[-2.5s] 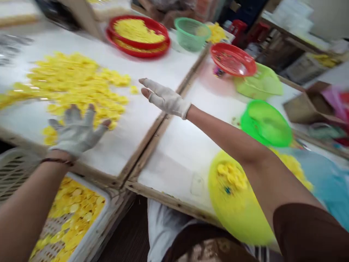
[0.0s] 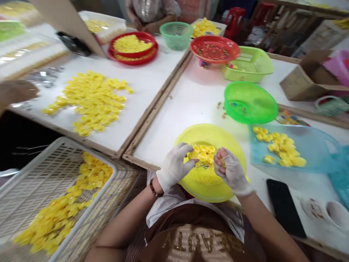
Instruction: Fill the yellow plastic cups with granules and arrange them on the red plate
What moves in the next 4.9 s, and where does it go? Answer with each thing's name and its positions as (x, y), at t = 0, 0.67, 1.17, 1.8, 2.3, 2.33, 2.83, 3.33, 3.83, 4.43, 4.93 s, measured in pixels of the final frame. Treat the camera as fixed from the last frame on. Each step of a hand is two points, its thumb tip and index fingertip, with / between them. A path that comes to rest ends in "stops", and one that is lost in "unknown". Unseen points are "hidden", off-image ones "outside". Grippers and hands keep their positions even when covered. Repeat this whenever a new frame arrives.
yellow plastic cup: (193, 154) (144, 143) (112, 136) (112, 136) hidden hidden hidden hidden hidden hidden hidden
yellow plastic cup: hidden hidden hidden (227, 165) (194, 148) (184, 141) (116, 136) (140, 139) (140, 139) (140, 139) hidden
yellow plastic cup: hidden hidden hidden hidden hidden hidden hidden hidden (216, 163) (203, 159) (205, 155)
handful of yellow granules: (222, 162) (222, 160) (230, 155) (223, 155) (227, 156) (226, 155) (226, 154) (229, 153) hidden hidden hidden
left hand: (193, 158)/(191, 152) (117, 126)/(106, 127) (205, 147)/(202, 140) (212, 170)/(210, 166) (186, 149)/(183, 140) (178, 144)/(175, 136) (124, 132)/(117, 132) (214, 151)/(211, 144) (211, 167)/(210, 163) (203, 163)/(204, 156) (201, 159)/(202, 151)
right hand: (220, 148)/(219, 157) (220, 147)/(220, 157) (229, 143)/(226, 149) (229, 140)/(224, 148) (229, 143)/(227, 150) (228, 144)/(226, 150) (228, 141)/(225, 149) (233, 139)/(229, 147) (229, 141)/(223, 148) (226, 140)/(223, 147) (220, 148)/(215, 153)

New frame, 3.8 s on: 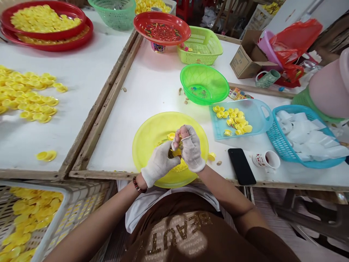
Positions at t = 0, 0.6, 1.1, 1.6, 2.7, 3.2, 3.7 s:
yellow plastic cup: (177, 152) (164, 152) (164, 148) (159, 150) (23, 158) (27, 159) (27, 159)
handful of yellow granules: hidden hidden hidden hidden hidden (194, 149) (189, 140)
left hand: (177, 157)/(175, 154) (167, 156)/(167, 149) (164, 153)/(164, 144) (160, 155)/(160, 146) (44, 150)/(27, 152) (183, 145)/(181, 137) (183, 155)/(184, 150)
right hand: (183, 128)/(181, 136) (182, 128)/(182, 135) (177, 136)/(175, 143) (170, 153)/(169, 156) (169, 172)/(168, 170) (186, 133)/(189, 142) (192, 121)/(190, 132)

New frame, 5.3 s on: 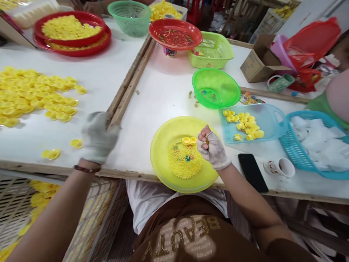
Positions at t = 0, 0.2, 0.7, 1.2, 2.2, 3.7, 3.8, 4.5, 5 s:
yellow plastic cup: hidden hidden (192, 150) (191, 150) hidden (90, 128) stops
yellow plastic cup: hidden hidden hidden hidden (192, 143) (200, 150) (199, 150) (196, 147) (195, 148)
handful of yellow granules: (207, 142) (209, 138) (204, 139) (204, 141) (205, 145) (214, 139) (216, 140) hidden hidden
left hand: (139, 125)/(138, 120) (183, 142)/(184, 135) (194, 155)/(195, 151) (194, 156)/(195, 149) unknown
right hand: (206, 125)/(205, 136) (211, 121)/(209, 133) (210, 123)/(206, 132) (210, 123)/(206, 134) (205, 129)/(204, 140) (220, 123)/(214, 134) (222, 123)/(215, 135) (210, 138)/(202, 141) (214, 137)/(207, 142)

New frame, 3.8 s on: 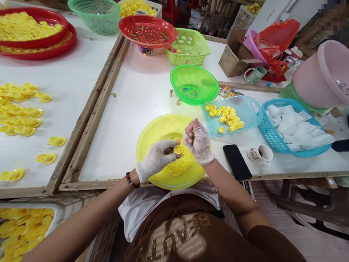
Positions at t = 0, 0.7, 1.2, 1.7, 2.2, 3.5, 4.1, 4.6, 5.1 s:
yellow plastic cup: (178, 149) (174, 146) (174, 147) (174, 150) (177, 151) (175, 147) (54, 157) hidden hidden
left hand: (180, 154)/(179, 148) (177, 153)/(175, 145) (177, 153)/(173, 145) (175, 154)/(175, 147) (177, 151)/(175, 151) (172, 146)/(172, 149) (53, 157)/(56, 157) unknown
right hand: (196, 119)/(192, 131) (187, 135)/(181, 139) (190, 133)/(184, 139) (193, 124)/(191, 132) (187, 126)/(184, 135) (177, 148)/(173, 144) (179, 148)/(176, 144) (198, 130)/(193, 129) (199, 126)/(200, 117)

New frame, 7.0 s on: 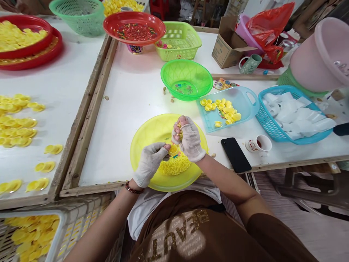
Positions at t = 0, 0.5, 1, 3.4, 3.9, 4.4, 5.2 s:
yellow plastic cup: (173, 150) (170, 146) (170, 145) hidden hidden (44, 168) (44, 168)
yellow plastic cup: hidden hidden hidden (208, 144) (183, 135) (156, 124) (156, 148)
left hand: (172, 146)/(170, 150) (167, 143)/(167, 147) (165, 143)/(165, 148) (209, 136)/(206, 126) (209, 149)/(213, 147) (164, 127)/(162, 128) (154, 151)/(153, 147)
right hand: (182, 116)/(181, 125) (169, 137)/(171, 144) (167, 143)/(164, 140) (164, 145)/(170, 148) (163, 163)/(172, 159) (175, 131)/(177, 139) (155, 144)/(162, 149)

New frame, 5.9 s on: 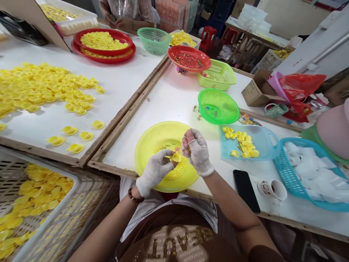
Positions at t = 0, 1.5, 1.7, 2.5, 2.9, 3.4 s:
yellow plastic cup: (176, 157) (161, 151) (116, 131) (93, 125) stops
left hand: (177, 163)/(175, 156) (161, 156)/(158, 148) (119, 133)/(115, 127) unknown
right hand: (188, 133)/(187, 138) (172, 153)/(172, 158) (175, 156)/(175, 161) (169, 155)/(169, 158) (169, 155)/(170, 156) (166, 163)/(172, 167)

